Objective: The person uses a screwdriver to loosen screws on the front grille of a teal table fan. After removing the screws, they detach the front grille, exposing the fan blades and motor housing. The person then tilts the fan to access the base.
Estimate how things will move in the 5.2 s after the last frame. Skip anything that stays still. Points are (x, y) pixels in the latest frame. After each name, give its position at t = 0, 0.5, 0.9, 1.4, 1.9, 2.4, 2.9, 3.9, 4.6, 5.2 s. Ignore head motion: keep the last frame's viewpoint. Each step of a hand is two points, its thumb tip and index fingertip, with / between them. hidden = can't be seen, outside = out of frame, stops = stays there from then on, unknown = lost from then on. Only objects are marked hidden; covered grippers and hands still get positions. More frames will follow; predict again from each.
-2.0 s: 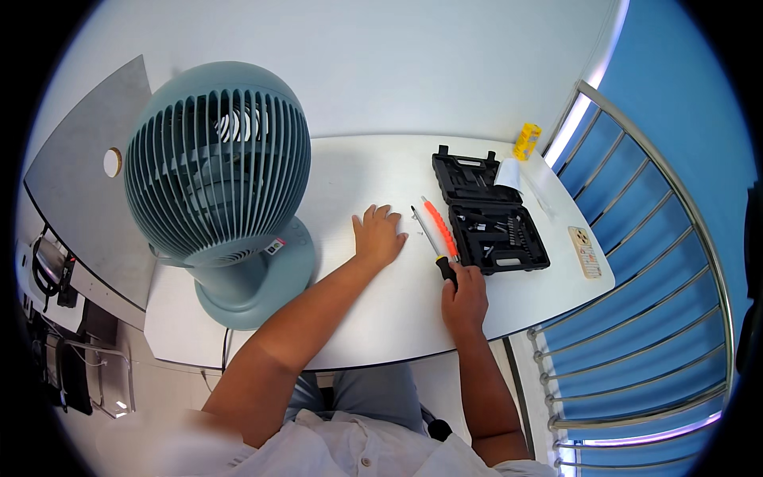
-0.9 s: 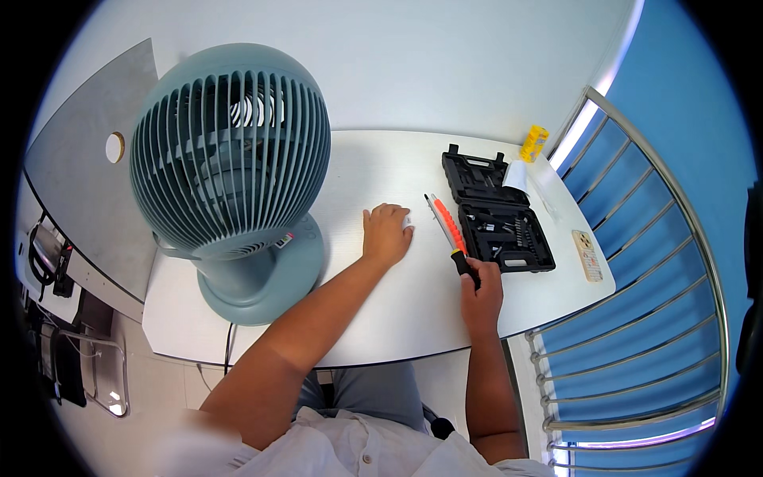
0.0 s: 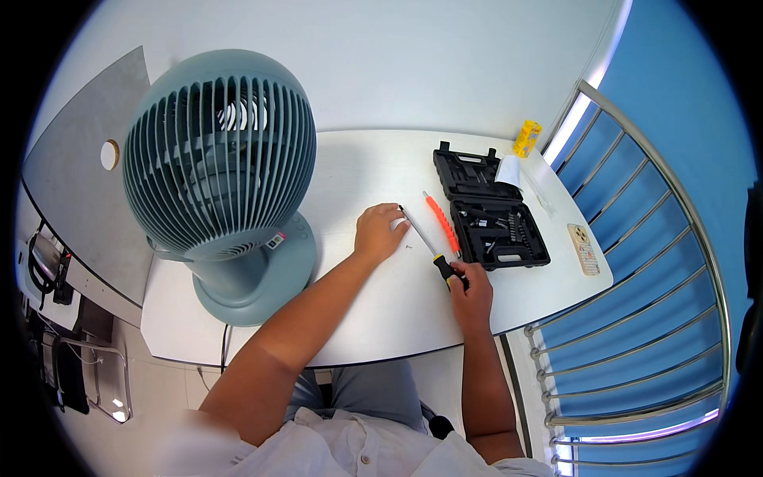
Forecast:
black and yellow screwdriver: (438, 256) (438, 256) (437, 255) (416, 254) (417, 249) stops
left hand: (404, 225)/(401, 217) (399, 223)/(398, 222) (392, 233)/(398, 226) (368, 217)/(370, 207) stops
right hand: (455, 278)/(455, 265) (455, 279)/(454, 265) (450, 278)/(451, 264) (435, 274)/(433, 260) (436, 269)/(434, 255) (435, 268)/(431, 255) (431, 272)/(432, 254) (434, 264)/(434, 252) (434, 261)/(436, 248) (429, 267)/(431, 244)

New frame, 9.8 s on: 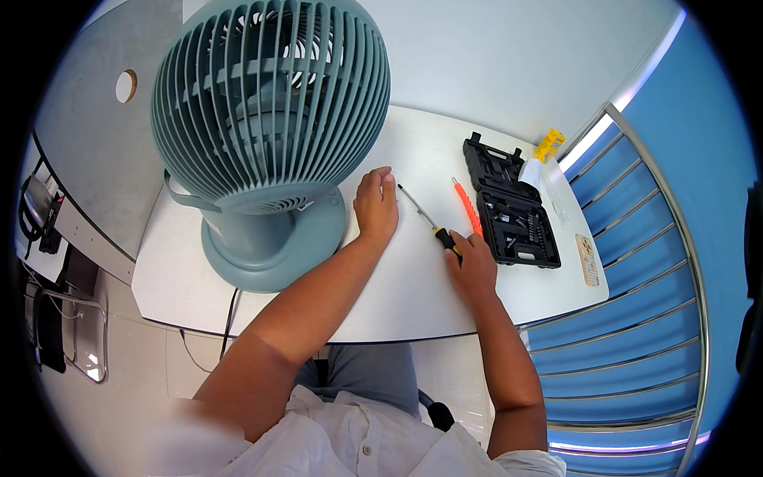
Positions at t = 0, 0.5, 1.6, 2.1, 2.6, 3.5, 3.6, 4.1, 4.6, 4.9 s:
black and yellow screwdriver: (438, 229) (439, 226) (444, 239) (445, 241) (451, 245) (462, 253) (464, 256) (458, 255) (451, 243) (445, 240)

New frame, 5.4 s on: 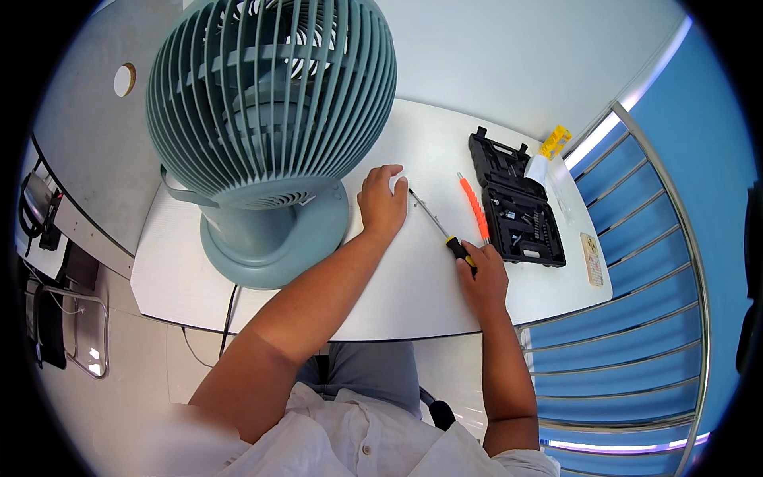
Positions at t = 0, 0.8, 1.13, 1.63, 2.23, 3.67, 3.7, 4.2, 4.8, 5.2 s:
black and yellow screwdriver: (449, 238) (457, 237) (463, 250) (464, 254) (471, 245) (465, 240) (465, 240) (455, 236) stops
right hand: (461, 263)/(465, 245) (467, 264)/(471, 243) (473, 273)/(477, 254) (474, 279)/(479, 260) (483, 272)/(486, 252) (475, 268)/(478, 249) (474, 268)/(478, 248) (467, 263)/(470, 243) stops

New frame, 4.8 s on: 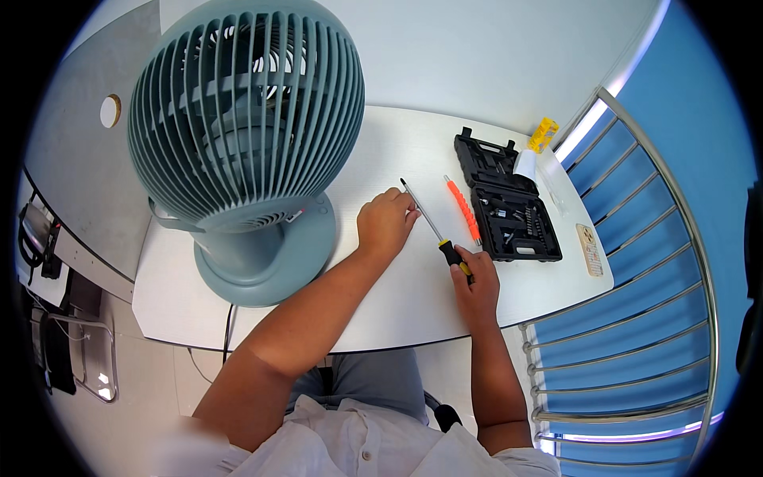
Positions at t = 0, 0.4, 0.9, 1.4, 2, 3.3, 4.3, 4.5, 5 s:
black and yellow screwdriver: (442, 242) (443, 242) (452, 242) (443, 246) (447, 249) (460, 249) (477, 233) (453, 240) (454, 170)
left hand: (415, 214)/(407, 211) (415, 214)/(407, 211) (407, 211)/(402, 203) (411, 210)/(406, 199) (414, 203)/(412, 203) (420, 207)/(416, 209) (459, 220)/(456, 174) (357, 128)/(349, 45) (196, 46)/(196, 14)
right hand: (456, 269)/(458, 249) (457, 268)/(458, 248) (460, 267)/(464, 249) (459, 270)/(461, 251) (459, 260)/(460, 249) (483, 265)/(486, 254) (480, 258)/(483, 242) (472, 258)/(473, 245) (428, 203)/(427, 199)

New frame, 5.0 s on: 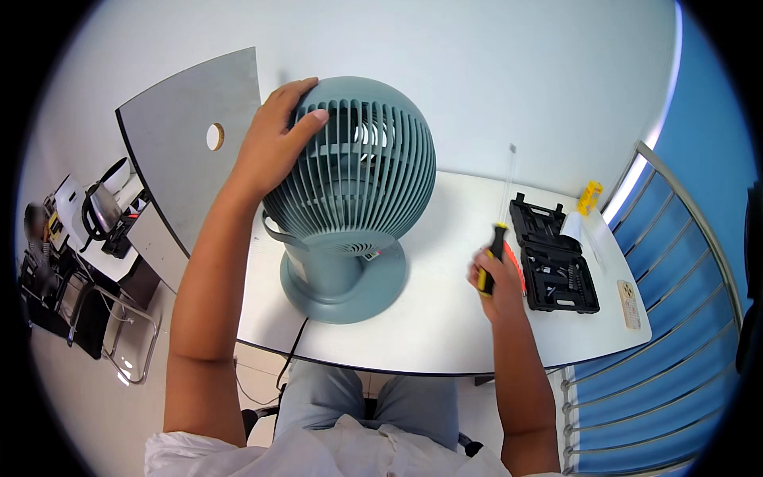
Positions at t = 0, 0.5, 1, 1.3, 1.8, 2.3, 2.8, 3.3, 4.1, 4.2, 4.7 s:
black and yellow screwdriver: (501, 227) (472, 207) (490, 229) (498, 236) (454, 261) (442, 273) (429, 273) (429, 273) hidden hidden hidden
teal front fan grille: (358, 88) (356, 94) (393, 107) (389, 112) (406, 107) (410, 98) (427, 136) (431, 143) (417, 146) stops
left hand: (320, 113)/(312, 84) (284, 112)/(299, 85) (277, 105)/(302, 103) (296, 124)/(303, 122) (246, 127)/(266, 124) (258, 188)/(272, 171) (276, 121)/(272, 100) (364, 194)/(363, 157) (360, 183)/(352, 182) (358, 179)/(350, 181) (359, 181)/(357, 172)
right hand: (481, 254)/(481, 251) (430, 228)/(433, 212) (428, 259)/(434, 239) (449, 262)/(452, 240) (456, 286)/(467, 270) (446, 295)/(459, 271) (413, 177)/(443, 138) (420, 171)/(436, 141) (403, 170)/(433, 136) (405, 170)/(433, 137) (414, 177)/(444, 136)

